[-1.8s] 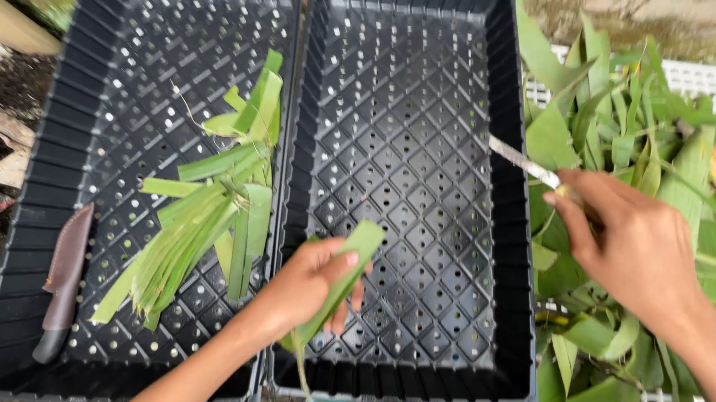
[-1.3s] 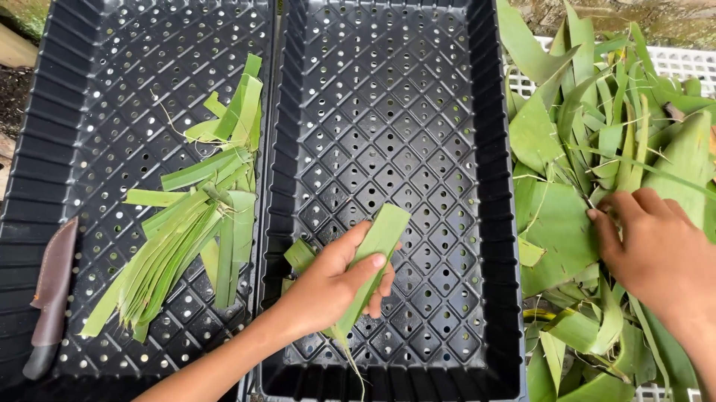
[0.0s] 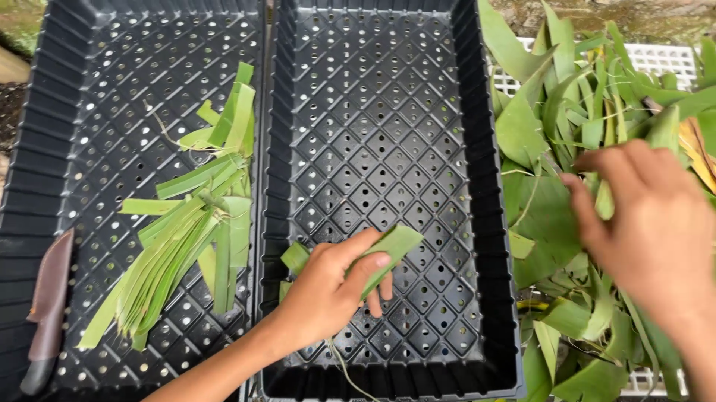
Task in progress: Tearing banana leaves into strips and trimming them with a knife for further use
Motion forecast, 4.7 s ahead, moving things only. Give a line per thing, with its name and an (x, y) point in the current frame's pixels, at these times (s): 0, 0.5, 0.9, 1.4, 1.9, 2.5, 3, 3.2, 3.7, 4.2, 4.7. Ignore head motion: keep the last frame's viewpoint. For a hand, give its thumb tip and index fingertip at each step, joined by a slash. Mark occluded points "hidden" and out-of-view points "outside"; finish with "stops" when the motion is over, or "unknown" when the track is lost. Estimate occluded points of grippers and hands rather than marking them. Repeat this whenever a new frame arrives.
yellow-handled utility knife: hidden (597, 215) (568, 245) (550, 253) (546, 252) (531, 238) (595, 207) (590, 207) (584, 212) stops
short stack of leaf strips: (378, 262) (405, 241) (413, 238) (406, 240) (405, 246) (414, 262) (398, 269) (404, 270) (377, 264) (148, 275) (110, 260)
left hand: (384, 257)/(405, 257) (412, 226)/(430, 233) (408, 218)/(427, 237) (401, 217)/(420, 235) (403, 220)/(428, 234) (419, 237)/(431, 264) (402, 255)/(419, 263) (408, 261)/(426, 264) (374, 280)/(393, 275) (148, 301)/(157, 292) (116, 325)/(104, 308)
right hand: (568, 177)/(580, 168) (592, 230)/(589, 213) (532, 248)/(525, 216) (525, 254)/(511, 221) (517, 253)/(505, 218) (499, 229)/(489, 211) (583, 200)/(588, 190) (579, 207)/(591, 187) (408, 227)/(410, 235) (222, 224)/(239, 231) (193, 202)/(203, 193)

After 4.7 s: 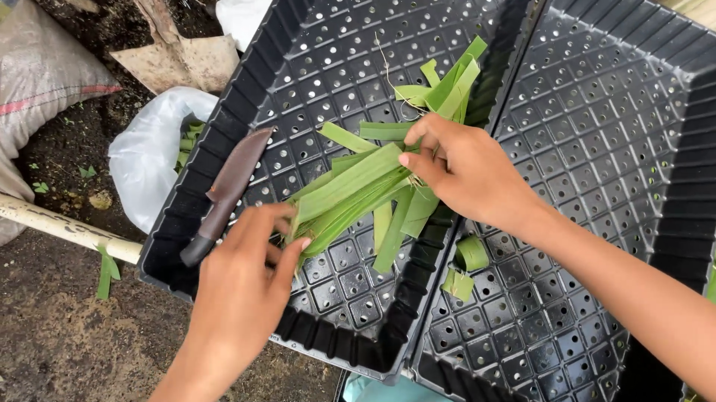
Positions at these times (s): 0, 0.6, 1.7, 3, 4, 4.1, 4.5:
short stack of leaf strips: (349, 184) (395, 180) hidden hidden hidden hidden hidden
left hand: (300, 242)/(293, 220) (441, 314)/(455, 313) (714, 346)/outside outside outside outside outside
right hand: (407, 157)/(409, 151) (591, 280)/(581, 257) outside outside outside outside outside

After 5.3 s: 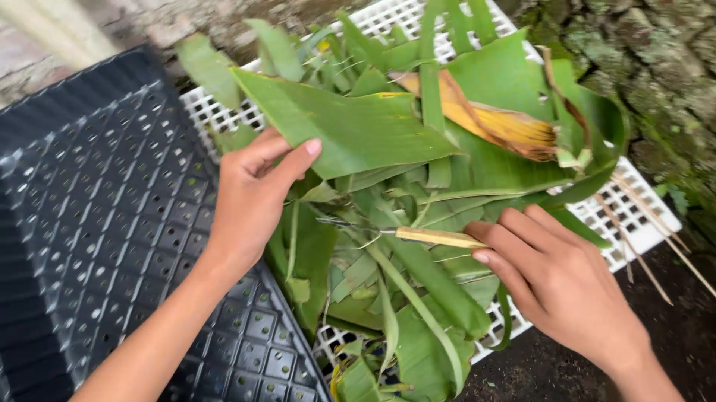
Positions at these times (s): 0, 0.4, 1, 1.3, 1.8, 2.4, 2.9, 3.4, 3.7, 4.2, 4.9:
yellow-handled utility knife: (420, 234) (489, 234) (476, 214) (477, 219) (481, 220) (499, 230) (485, 228) (483, 220) (472, 210) (467, 208) (476, 216)
broad banana leaf piece: (347, 125) (417, 133) (444, 119) (451, 116) (457, 119) (449, 119) (455, 113) (458, 113) (471, 113) (458, 111) (436, 108)
left hand: (314, 145)/(265, 183) (389, 153)/(398, 148) (411, 137)/(390, 164) (414, 126)/(390, 160) (423, 133)/(392, 162) (416, 132)/(402, 162) (419, 129)/(399, 163) (419, 124)/(401, 160) (429, 136)/(415, 162) (420, 143)/(408, 163) (409, 127)/(412, 133)
right hand: (478, 258)/(470, 237) (543, 265)/(540, 243) (522, 239)/(512, 228) (523, 245)/(513, 229) (524, 243)/(513, 229) (546, 259)/(529, 247) (530, 256)/(519, 250) (528, 250)/(518, 247) (508, 236)/(512, 231) (506, 228)/(510, 230) (508, 241)/(516, 236)

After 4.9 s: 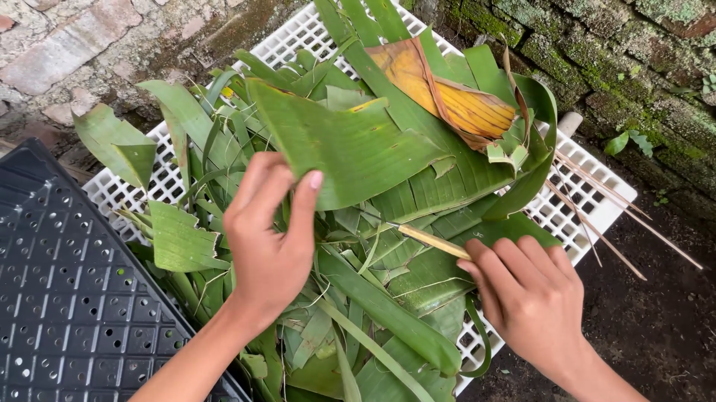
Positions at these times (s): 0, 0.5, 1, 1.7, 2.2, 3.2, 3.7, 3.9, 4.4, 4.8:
yellow-handled utility knife: (425, 238) (403, 252) stops
broad banana leaf piece: (341, 147) (274, 188) (267, 301) outside outside outside outside outside outside outside
left hand: (315, 177)/(324, 179) (140, 165)/(158, 151) (221, 260)/(197, 246) outside outside outside outside outside outside outside
right hand: (461, 259)/(470, 250) (448, 271)/(448, 245) (318, 322)/(293, 302) outside outside outside outside outside outside outside

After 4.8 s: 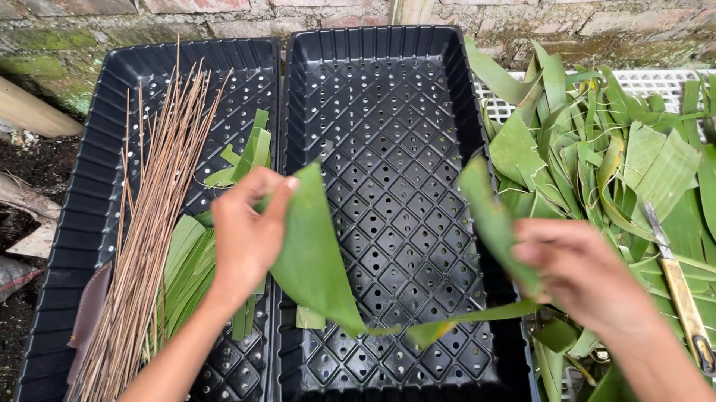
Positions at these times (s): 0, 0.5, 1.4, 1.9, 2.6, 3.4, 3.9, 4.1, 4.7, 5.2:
broad banana leaf piece: (313, 255) (344, 274) (390, 283) (390, 295) (397, 297) (349, 307) (309, 273) (248, 280) (396, 283) (401, 285)
left hand: (291, 180)/(294, 199) (335, 193)/(337, 203) (390, 248)/(389, 245) (392, 253)/(388, 255) (395, 250)/(396, 251) (355, 229)/(367, 229) (268, 175)/(278, 190) (222, 170)/(216, 205) (381, 228)/(392, 210) (399, 243)/(409, 229)
right hand: (517, 252)/(533, 280) (447, 255)/(445, 282) (401, 259)/(411, 278) (399, 261)/(416, 277) (401, 262)/(427, 276) (423, 280)/(445, 288) (484, 277)/(505, 289) (563, 224)/(598, 246) (407, 256)/(416, 273) (406, 255)/(414, 251)

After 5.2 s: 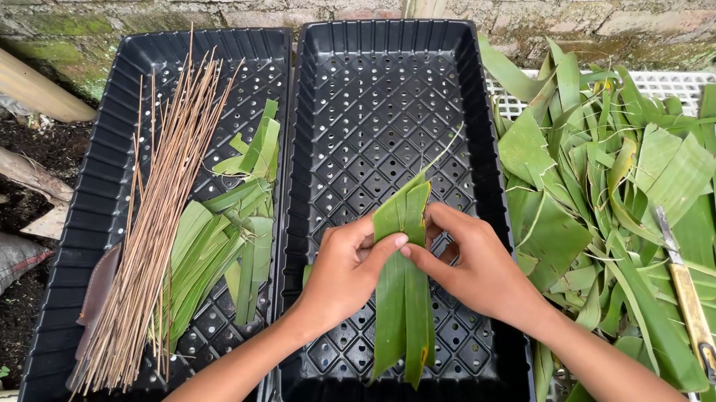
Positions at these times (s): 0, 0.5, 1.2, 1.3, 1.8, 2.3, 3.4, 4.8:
broad banana leaf piece: (403, 279) (405, 280) (417, 281) (415, 290) (408, 312) (390, 253) (421, 272) (417, 272)
left hand: (402, 237)/(413, 223) (404, 238)/(399, 244) (407, 248)/(402, 255) (393, 244)/(399, 249) (385, 216)/(382, 239) (281, 135)/(279, 145) (399, 174)/(424, 191) (401, 168)/(391, 224)
right hand: (409, 249)/(417, 246) (409, 245)/(402, 245) (428, 239)/(442, 247) (431, 242)/(446, 250) (404, 268)/(424, 280) (451, 282)/(433, 280) (410, 244)/(442, 251) (399, 265)/(388, 223)

